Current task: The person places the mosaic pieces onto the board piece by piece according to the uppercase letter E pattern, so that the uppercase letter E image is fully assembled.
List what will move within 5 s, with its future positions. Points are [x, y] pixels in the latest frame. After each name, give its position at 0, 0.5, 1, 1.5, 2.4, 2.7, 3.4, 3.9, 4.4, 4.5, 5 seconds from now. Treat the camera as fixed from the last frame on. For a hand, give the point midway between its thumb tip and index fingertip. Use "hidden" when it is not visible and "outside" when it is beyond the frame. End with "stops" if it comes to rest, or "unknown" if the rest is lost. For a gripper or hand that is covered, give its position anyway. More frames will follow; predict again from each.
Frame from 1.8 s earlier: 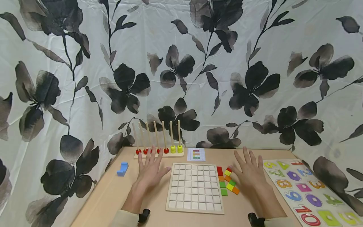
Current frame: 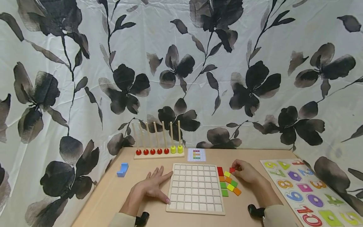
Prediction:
red square mosaic tile: [232, 170] [230, 166] [209, 163] [193, 171] [190, 172] stops
right hand: [232, 172] [229, 164] [207, 164] [190, 174] [187, 175] [187, 174] [189, 168] [208, 156] [217, 162] [218, 163] [220, 167]

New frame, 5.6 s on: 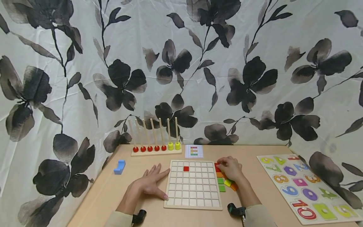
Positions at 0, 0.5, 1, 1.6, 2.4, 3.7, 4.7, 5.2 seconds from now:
red square mosaic tile: [217, 165] [217, 165] [221, 157] [219, 158] [203, 158] [192, 169] stops
right hand: [217, 164] [218, 164] [220, 154] [220, 156] [202, 160] [191, 171] [206, 156] [218, 161]

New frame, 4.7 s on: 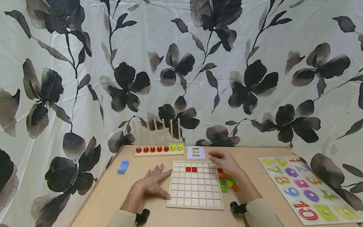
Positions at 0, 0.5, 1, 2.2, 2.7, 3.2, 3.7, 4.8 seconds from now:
red square mosaic tile: [220, 170] [220, 170] [220, 170] [220, 172] [220, 172] [220, 171] [219, 168] [202, 168]
right hand: [208, 157] [219, 162] [219, 170] [218, 171] [217, 171] [218, 171] [216, 165] [200, 170]

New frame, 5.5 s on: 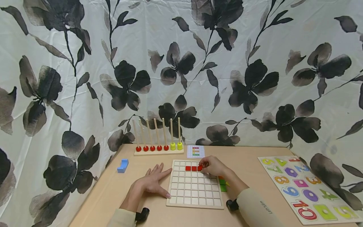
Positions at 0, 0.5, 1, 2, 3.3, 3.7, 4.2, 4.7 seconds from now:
yellow square mosaic tile: hidden hidden hidden hidden [226, 170] [226, 168] [213, 162] [194, 166]
right hand: [199, 170] [198, 170] [199, 170] [211, 161] [224, 170] [225, 169] [213, 163] [194, 168]

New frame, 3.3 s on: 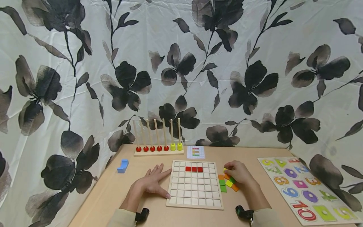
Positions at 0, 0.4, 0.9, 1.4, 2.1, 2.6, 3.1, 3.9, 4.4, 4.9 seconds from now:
yellow square mosaic tile: [226, 171] [226, 168] [213, 162] [194, 166] [189, 173] stops
right hand: [224, 171] [225, 170] [213, 163] [194, 168] [188, 175] [187, 176] [187, 176] [206, 163] [222, 173] [227, 185]

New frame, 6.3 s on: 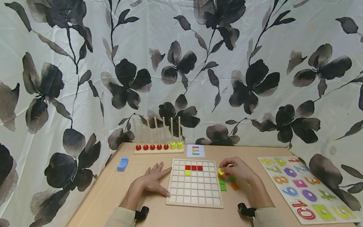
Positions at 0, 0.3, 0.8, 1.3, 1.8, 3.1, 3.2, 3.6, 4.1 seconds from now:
yellow square mosaic tile: [221, 172] [212, 167] [206, 166] [201, 169] [191, 180] [223, 169] [224, 169] [224, 169] hidden
orange square mosaic tile: [227, 175] [227, 175] [227, 175] [227, 175] [227, 175] [227, 175] [227, 175] [226, 174] [218, 169]
right hand: [220, 171] [212, 169] [206, 167] [200, 172] [190, 183] [223, 170] [225, 172] [227, 177] [214, 168]

